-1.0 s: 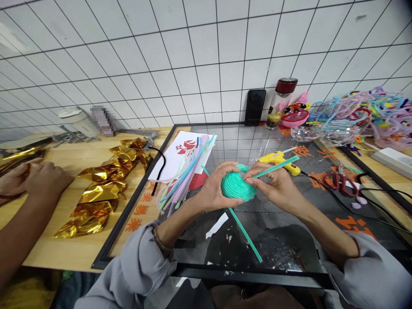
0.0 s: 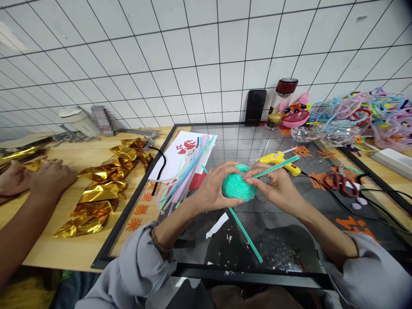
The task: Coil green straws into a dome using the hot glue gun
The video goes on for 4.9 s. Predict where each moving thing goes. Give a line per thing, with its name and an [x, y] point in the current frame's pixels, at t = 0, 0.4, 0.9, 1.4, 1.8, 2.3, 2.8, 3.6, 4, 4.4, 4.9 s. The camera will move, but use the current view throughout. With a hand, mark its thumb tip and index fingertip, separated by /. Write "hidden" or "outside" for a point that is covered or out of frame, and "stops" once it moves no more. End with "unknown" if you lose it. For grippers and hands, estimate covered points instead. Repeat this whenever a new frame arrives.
left hand: [242, 203]/[241, 175] [244, 207]/[243, 176] [244, 207]/[243, 177] [245, 206]/[244, 178] [236, 176]/[238, 177] [239, 178]/[235, 178] [238, 180]/[236, 180] [239, 181]/[237, 181] [239, 181]/[237, 180] stops
right hand: [246, 179]/[244, 185] [245, 179]/[244, 184] [245, 178]/[244, 183] [244, 179]/[243, 185] [243, 178]/[242, 184] [243, 181]/[242, 184] [243, 179]/[248, 180] [242, 178]/[248, 174] stops

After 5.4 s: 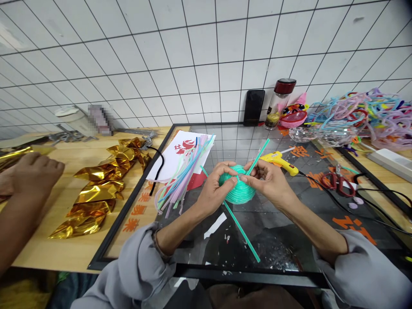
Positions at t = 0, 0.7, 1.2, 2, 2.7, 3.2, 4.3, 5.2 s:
left hand: [235, 179]/[236, 178] [236, 183]/[235, 179] [234, 181]/[235, 178] [235, 180]/[233, 174] [236, 182]/[240, 179] [235, 181]/[236, 174] [243, 190]/[240, 175] [243, 191]/[241, 174]

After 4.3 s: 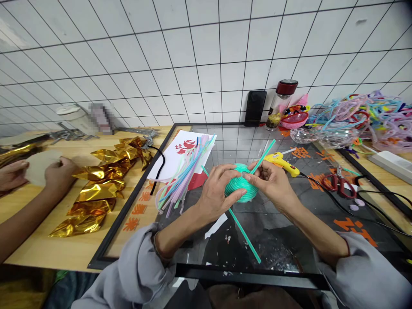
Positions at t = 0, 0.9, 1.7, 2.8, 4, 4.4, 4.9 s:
right hand: [242, 176]/[248, 171] [243, 175]/[248, 171] [243, 176]/[248, 171] [242, 177]/[248, 171] [248, 160]/[251, 149] [252, 157]/[252, 153] [235, 169]/[238, 162]

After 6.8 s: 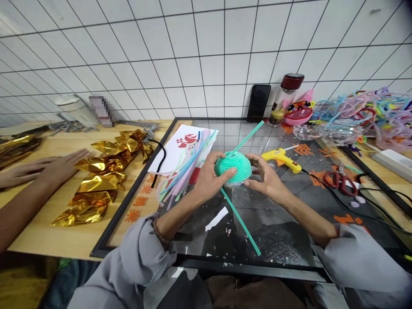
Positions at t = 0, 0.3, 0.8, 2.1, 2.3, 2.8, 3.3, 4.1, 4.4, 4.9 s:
green coiled straw dome: [233, 168] [234, 168] [233, 168] [234, 168] [234, 170] [239, 175] [239, 176] [240, 177] stops
left hand: [233, 170]/[225, 159] [234, 170]/[226, 160] [233, 170]/[225, 159] [235, 171]/[228, 160] [234, 172]/[229, 160] [237, 185]/[238, 169] [245, 195]/[241, 167] [244, 197]/[241, 168] stops
right hand: [241, 182]/[244, 158] [242, 183]/[244, 158] [243, 181]/[246, 160] [250, 179]/[248, 182] [253, 172]/[253, 175] [247, 176]/[248, 158] [243, 176]/[246, 158] [243, 180]/[246, 163] [252, 173]/[249, 178] [254, 171]/[253, 174]

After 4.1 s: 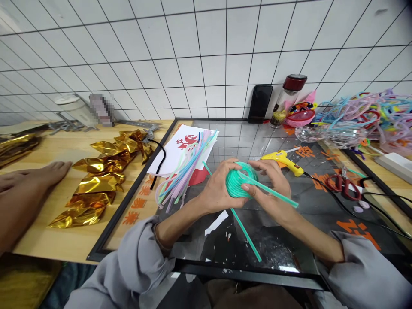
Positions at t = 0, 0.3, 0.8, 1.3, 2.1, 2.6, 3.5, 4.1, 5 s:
green coiled straw dome: [241, 180] [242, 183] [241, 183] [241, 182] [234, 174] [235, 176] [238, 180] stops
yellow hot glue gun: [281, 158] [281, 158] [281, 158] [281, 158] [277, 158] [278, 149] [272, 154] stops
left hand: [245, 200]/[242, 171] [244, 202]/[243, 171] [244, 202]/[242, 172] [244, 201]/[241, 170] [240, 185]/[227, 161] [240, 187]/[229, 161] [245, 194]/[233, 163] stops
right hand: [244, 183]/[247, 166] [253, 177]/[250, 181] [255, 174]/[255, 178] [252, 176]/[251, 181] [274, 163]/[285, 163] [277, 157]/[284, 150] [267, 162]/[278, 158] stops

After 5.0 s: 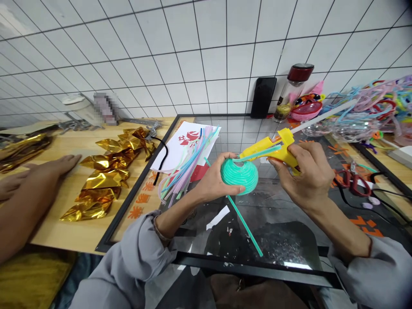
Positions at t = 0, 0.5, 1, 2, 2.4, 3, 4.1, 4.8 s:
right hand: [272, 158]/[280, 151] [275, 157]/[281, 152] [275, 157]/[281, 151] [278, 157]/[282, 151] stops

